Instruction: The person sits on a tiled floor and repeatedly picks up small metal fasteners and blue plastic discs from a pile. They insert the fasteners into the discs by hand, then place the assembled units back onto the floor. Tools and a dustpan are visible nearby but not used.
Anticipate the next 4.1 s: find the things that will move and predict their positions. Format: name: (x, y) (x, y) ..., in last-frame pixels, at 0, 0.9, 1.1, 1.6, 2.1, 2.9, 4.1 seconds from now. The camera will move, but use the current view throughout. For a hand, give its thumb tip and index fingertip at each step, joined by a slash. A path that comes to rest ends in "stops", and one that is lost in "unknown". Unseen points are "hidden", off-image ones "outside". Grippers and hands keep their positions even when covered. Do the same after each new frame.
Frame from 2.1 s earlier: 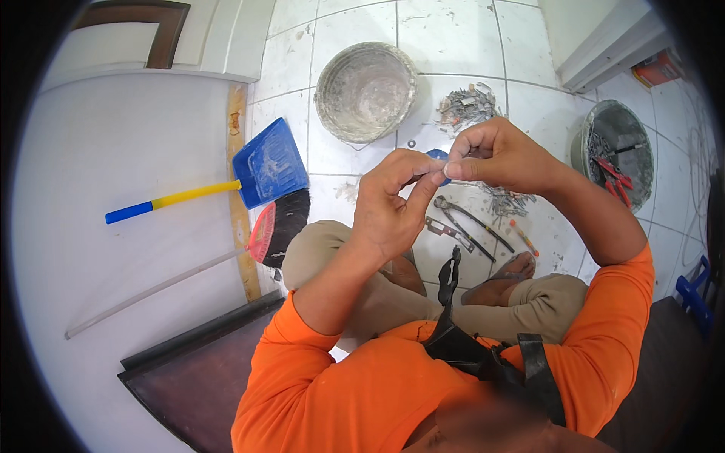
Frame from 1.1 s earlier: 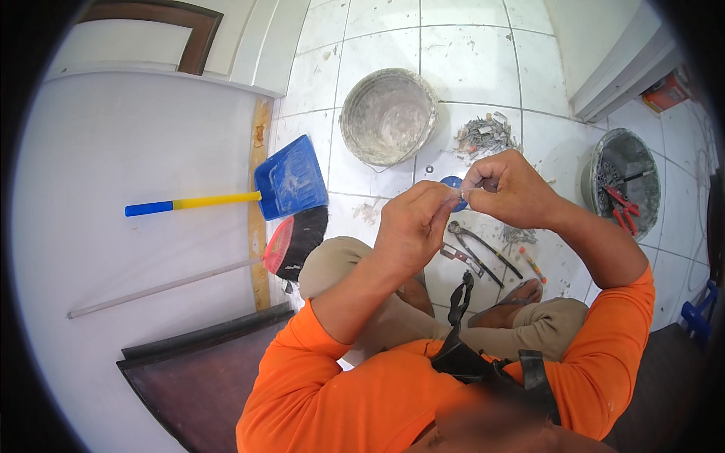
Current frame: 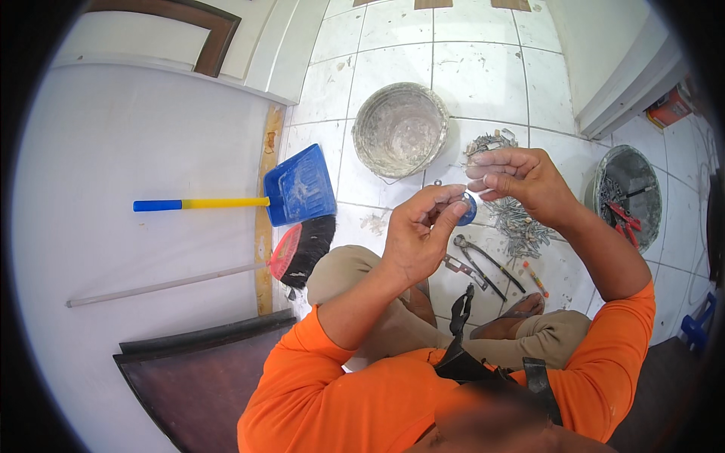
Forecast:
right hand: (488, 181)/(473, 160) (483, 214)/(483, 200) (487, 207)/(483, 199) (487, 198)/(477, 191) (481, 208)/(481, 204) (486, 205)/(479, 199) (478, 202)/(473, 196)

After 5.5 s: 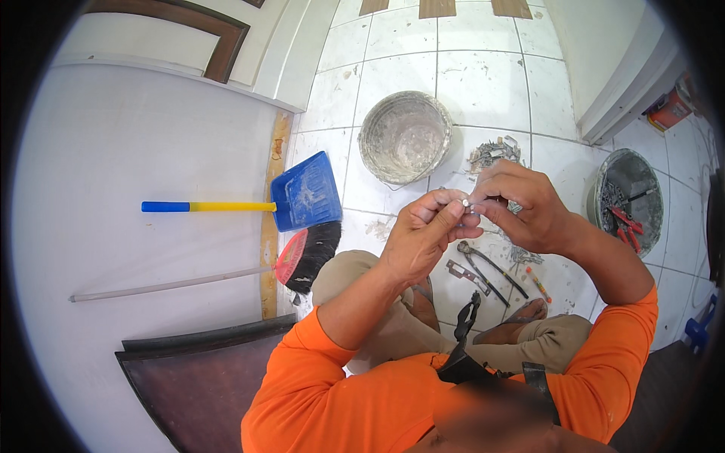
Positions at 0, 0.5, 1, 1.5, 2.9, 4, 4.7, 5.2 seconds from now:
left hand: (454, 205)/(468, 200) (452, 206)/(458, 179) (457, 214)/(460, 178) (444, 204)/(450, 172) (456, 217)/(454, 175) (453, 210)/(451, 171) (447, 205)/(440, 164) (449, 208)/(441, 167)
right hand: (484, 208)/(477, 199) (483, 214)/(474, 206) (479, 219)/(471, 211) (471, 203)/(465, 199) (471, 213)/(466, 214) (473, 207)/(468, 207) stops

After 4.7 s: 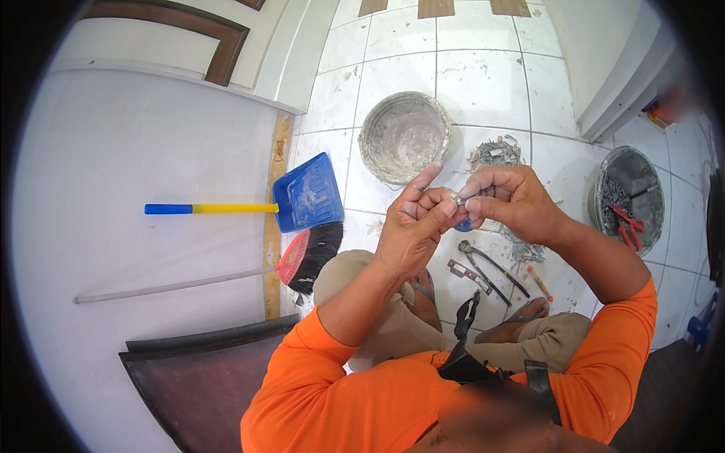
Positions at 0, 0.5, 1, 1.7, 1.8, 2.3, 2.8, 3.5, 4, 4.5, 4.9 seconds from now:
right hand: (471, 205)/(463, 199) (468, 208)/(466, 203) (465, 200)/(461, 198) (464, 202)/(462, 200) (465, 200)/(461, 199) (471, 199)/(466, 195) (477, 201)/(472, 195) (480, 200)/(473, 193) (478, 202)/(471, 196) (485, 206)/(482, 200) (482, 208)/(478, 201)

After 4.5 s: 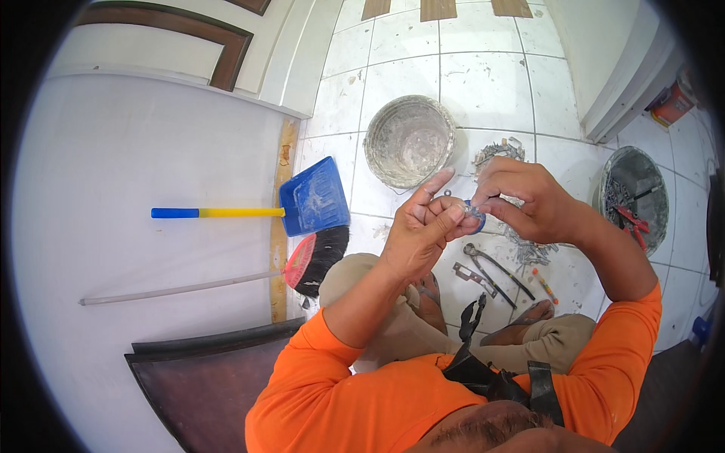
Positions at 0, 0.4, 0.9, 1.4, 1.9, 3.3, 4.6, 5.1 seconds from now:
small silver bolt with nut: (470, 210) (467, 207) (476, 220) (468, 207) (466, 205) (467, 209) (478, 227) (468, 207)
left hand: (454, 211)/(450, 172) (454, 209)/(448, 173) (459, 219)/(450, 174) (454, 209)/(444, 169) (454, 206)/(436, 167) (452, 213)/(442, 167) (464, 225)/(454, 178) (455, 209)/(442, 171)
right hand: (488, 209)/(485, 204) (485, 211)/(481, 205) (491, 219)/(489, 216) (487, 210)/(481, 205) (484, 208)/(478, 203) (487, 211)/(481, 205) (492, 222)/(488, 219) (485, 210)/(480, 204)

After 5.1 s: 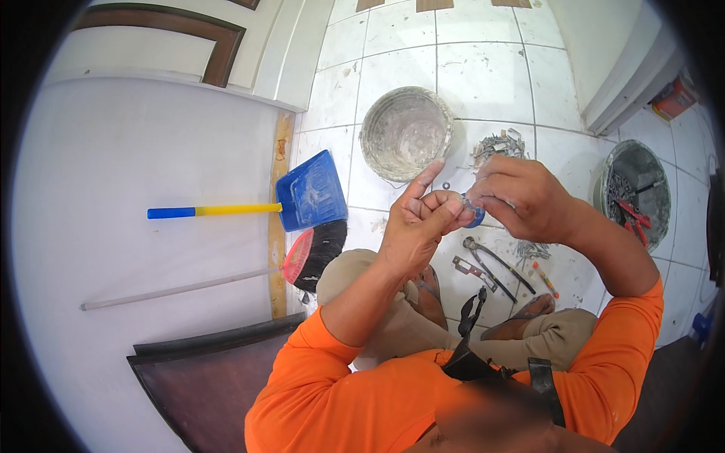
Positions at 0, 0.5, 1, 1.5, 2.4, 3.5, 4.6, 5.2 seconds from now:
small silver bolt with nut: (467, 202) (478, 223) (464, 205) hidden hidden hidden hidden hidden
few small metal screws: hidden hidden hidden hidden hidden (542, 186) hidden (550, 164)
left hand: (454, 204)/(440, 165) (451, 205)/(428, 161) (462, 223)/(462, 190) (476, 255)/(483, 214) (464, 333)/(493, 300) (463, 336)/(492, 301) (482, 344)/(515, 313) (473, 342)/(509, 306)
right hand: (484, 205)/(480, 199) (489, 221)/(482, 215) (459, 183)/(448, 204) (542, 131)/(548, 158) (552, 173)/(550, 169) (536, 177)/(534, 181) (510, 179)/(514, 177) (546, 149)/(542, 157)

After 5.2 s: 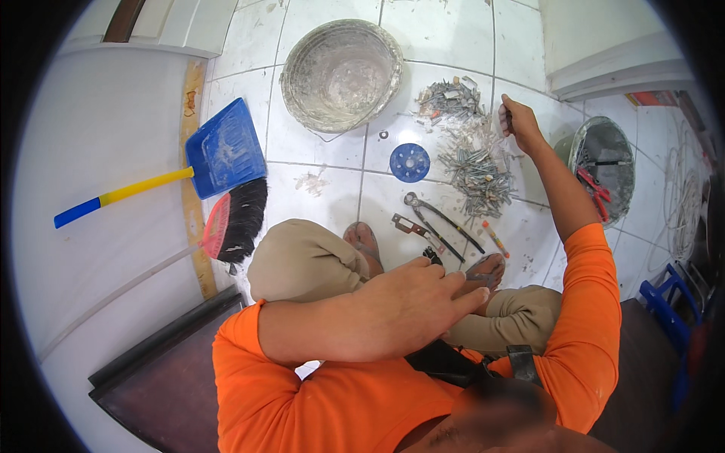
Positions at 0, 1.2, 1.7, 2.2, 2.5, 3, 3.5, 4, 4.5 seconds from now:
few small metal screws: (504, 119) (500, 127) (486, 124) (493, 127) (505, 121) (500, 121) (579, 109) hidden hidden
left hand: (439, 330)/(477, 289) (427, 332)/(464, 288) (428, 335)/(464, 288) (426, 334)/(462, 288) (426, 333)/(464, 289) (426, 330)/(464, 286) (428, 321)/(460, 279) (429, 320)/(461, 279) (423, 325)/(460, 282)
right hand: (502, 102)/(495, 110) (496, 110)/(493, 121) (485, 132)/(484, 123) (491, 120)/(490, 127) (504, 108)/(495, 115) (500, 108)/(492, 113) (582, 102)/(574, 99) (602, 154)/(595, 148) (493, 109)/(494, 103)

